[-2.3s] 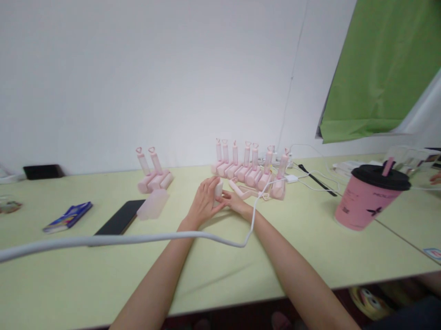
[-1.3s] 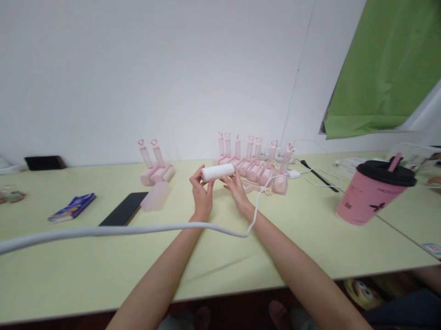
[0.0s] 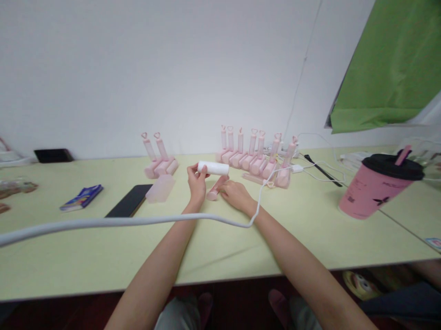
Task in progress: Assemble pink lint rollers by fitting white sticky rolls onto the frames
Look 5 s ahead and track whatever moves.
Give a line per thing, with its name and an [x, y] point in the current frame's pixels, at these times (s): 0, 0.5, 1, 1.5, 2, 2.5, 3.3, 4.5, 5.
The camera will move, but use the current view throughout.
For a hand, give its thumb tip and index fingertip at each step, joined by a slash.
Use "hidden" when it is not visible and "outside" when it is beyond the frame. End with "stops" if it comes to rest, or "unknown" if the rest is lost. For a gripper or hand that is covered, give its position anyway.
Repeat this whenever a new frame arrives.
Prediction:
white sticky roll: [214, 169] [220, 167] [239, 162] [229, 173] [230, 173] [227, 173] [224, 179] [232, 184] [233, 184]
pink roller frame: [217, 188] [218, 190] [219, 186] [213, 180] [221, 182] [230, 184] [224, 196] [232, 203] [235, 203]
left hand: [205, 166]/[199, 167] [216, 170]/[208, 163] [220, 203]/[219, 182] [220, 184]/[218, 171] [227, 185]/[220, 166] [227, 182]/[223, 179] [233, 191]/[224, 169] [239, 195]/[232, 179] [242, 193]/[231, 175]
right hand: [224, 191]/[218, 190] [230, 168]/[232, 160] [242, 168]/[249, 160] [235, 177]/[237, 166] [235, 174]/[236, 163] [234, 170]/[235, 164] [230, 175]/[234, 167] [237, 174]/[233, 180] [236, 172]/[233, 178]

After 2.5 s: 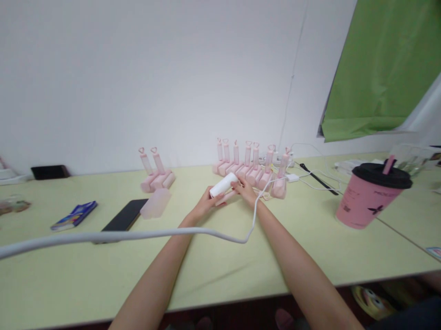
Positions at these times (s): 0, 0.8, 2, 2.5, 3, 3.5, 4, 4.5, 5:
white sticky roll: [223, 185] [220, 192] [229, 196] [230, 196] [222, 191] [204, 188] [203, 190] [213, 191] [215, 193]
pink roller frame: [226, 197] [220, 210] [229, 216] [232, 216] [228, 199] [212, 190] [211, 192] [220, 199] [224, 195]
pink roller handle: [248, 195] [248, 195] [248, 195] [248, 195] [248, 195] [229, 191] [219, 196] [232, 199] [240, 194]
left hand: [223, 195]/[219, 192] [229, 204]/[220, 182] [235, 208]/[229, 191] [238, 205]/[227, 187] [232, 197]/[212, 179] [210, 184]/[208, 179] [210, 184]/[207, 180] [221, 192]/[215, 185] [222, 187]/[219, 184]
right hand: [230, 182]/[231, 176] [226, 187]/[230, 180] [233, 186]/[230, 192] [233, 184]/[230, 190] [239, 180]/[234, 176] [239, 192]/[233, 186] [222, 198]/[226, 193] [232, 203]/[235, 198] [235, 197]/[239, 194]

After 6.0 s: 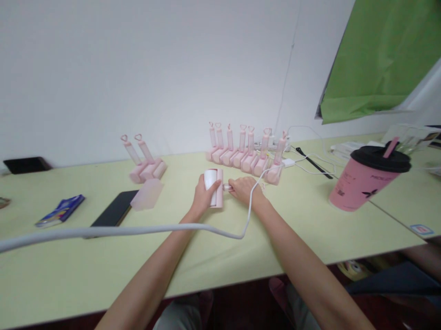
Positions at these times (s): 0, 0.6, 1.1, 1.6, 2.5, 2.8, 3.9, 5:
pink roller frame: [220, 188] [219, 187] [221, 181] [221, 187] [223, 186] [223, 186] [219, 189] [192, 174]
pink roller handle: [232, 188] [231, 189] [232, 186] [231, 189] [233, 189] [234, 191] [233, 190] [204, 168]
translucent pink roller cover: [147, 194] [147, 194] [141, 196] [184, 181] [202, 182] [201, 188] [210, 188] [184, 176]
left hand: [219, 180]/[213, 175] [201, 171]/[217, 175] [160, 188]/[149, 183] [182, 173]/[181, 171] [203, 175]/[206, 174] [201, 177]/[206, 180] [215, 181]/[211, 179] [185, 173]/[191, 171]
right hand: [230, 189]/[232, 187] [229, 189]/[233, 190] [226, 187]/[231, 190] [227, 191]/[232, 191] [227, 192]/[232, 193] [225, 195]/[233, 196] [230, 191]/[232, 190] [217, 187]/[209, 181]

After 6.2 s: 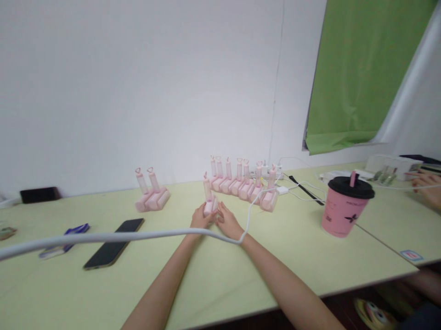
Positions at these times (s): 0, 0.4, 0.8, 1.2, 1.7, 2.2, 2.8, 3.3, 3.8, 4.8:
pink roller frame: [210, 204] [188, 190] [199, 182] [208, 175] [208, 179] stops
pink roller handle: [207, 189] [185, 177] [196, 170] [206, 164] [208, 168] stops
translucent pink roller cover: [209, 211] [190, 196] [199, 187] [208, 179] [206, 184] stops
pink roller head with white roll: [158, 198] [158, 198] [158, 198] [158, 198] [162, 196] [183, 201] [209, 216] [216, 212] [193, 207] [184, 217]
translucent pink roller cover: [161, 202] [161, 202] [161, 202] [161, 202] [165, 199] [181, 198] [205, 216] [211, 213] [189, 208] [180, 218]
pink roller handle: [154, 182] [154, 182] [154, 182] [154, 182] [155, 183] [191, 211] [220, 209] [230, 213] [244, 206] [227, 213]
pink heart-shaped handle cap: [151, 171] [151, 171] [151, 171] [151, 171] [152, 171] [199, 219] hidden hidden [259, 221] hidden
right hand: [218, 221]/[215, 202] [216, 222]/[209, 217] [216, 218]/[209, 217] [217, 217]/[210, 217] [219, 219]/[211, 221] [218, 215]/[213, 213] [222, 218]/[219, 208] [225, 214]/[227, 211] [233, 203]/[237, 201] [231, 214]/[221, 208]

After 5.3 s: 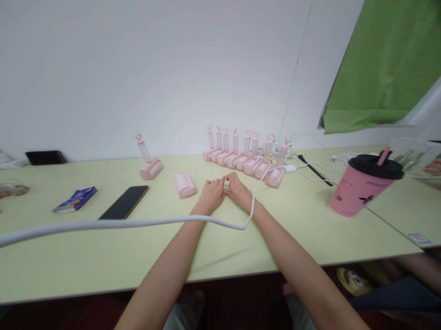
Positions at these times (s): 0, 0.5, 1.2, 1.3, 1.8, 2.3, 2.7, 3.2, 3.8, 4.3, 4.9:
pink roller head with white roll: [185, 184] [185, 184] [185, 184] [185, 184] [185, 184] [185, 184] [185, 184] [185, 184] [185, 182] [200, 177] [222, 186]
translucent pink roller cover: [182, 185] [182, 185] [182, 185] [182, 185] [182, 185] [182, 185] [182, 185] [182, 185] [181, 180] [197, 174] [218, 186]
pink roller handle: [226, 189] [223, 189] [224, 189] [223, 189] [223, 188] [207, 180] [218, 178] [222, 181] stops
pink heart-shaped handle cap: hidden [236, 188] [234, 188] [233, 188] [234, 187] [234, 185] [242, 178] [243, 180] [248, 178] stops
left hand: [222, 190]/[224, 181] [219, 191]/[214, 189] [219, 192]/[215, 191] [218, 191]/[215, 191] [215, 189]/[213, 189] [205, 184]/[201, 187] [211, 186]/[213, 180] [207, 181]/[208, 168] [188, 176]/[173, 175] [205, 176]/[193, 167] [228, 183]/[219, 171]
right hand: [228, 189]/[224, 180] [235, 188]/[239, 188] [234, 187]/[237, 188] [234, 187]/[237, 188] [231, 190]/[235, 189] [237, 182]/[239, 187] [247, 184]/[244, 178] [244, 178]/[247, 173] [231, 188]/[226, 178] [226, 189]/[225, 181] [228, 174]/[225, 174]

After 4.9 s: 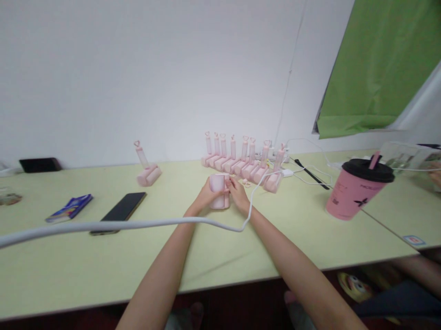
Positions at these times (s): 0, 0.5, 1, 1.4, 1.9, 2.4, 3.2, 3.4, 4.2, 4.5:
pink roller head with white roll: [221, 192] [223, 193] [237, 179] [232, 183] [221, 197] [221, 193] [225, 189] [226, 192] stops
translucent pink roller cover: [217, 192] [218, 192] [191, 183] [161, 181] [157, 199] stops
left hand: [227, 188]/[218, 177] [224, 187]/[220, 179] [191, 175]/[196, 177] [173, 178]/[151, 179] [170, 188]/[159, 185] [225, 184]/[222, 183] [226, 196]/[220, 187] [227, 199]/[221, 189] [229, 199]/[224, 191] [229, 200]/[224, 192]
right hand: [227, 179]/[224, 180] [225, 182]/[224, 182] [242, 171]/[241, 179] [235, 174]/[237, 183] [223, 186]/[226, 193] [224, 186]/[224, 183] [226, 189]/[224, 191] [229, 194]/[226, 194] [234, 194]/[230, 193] [234, 195]/[230, 193]

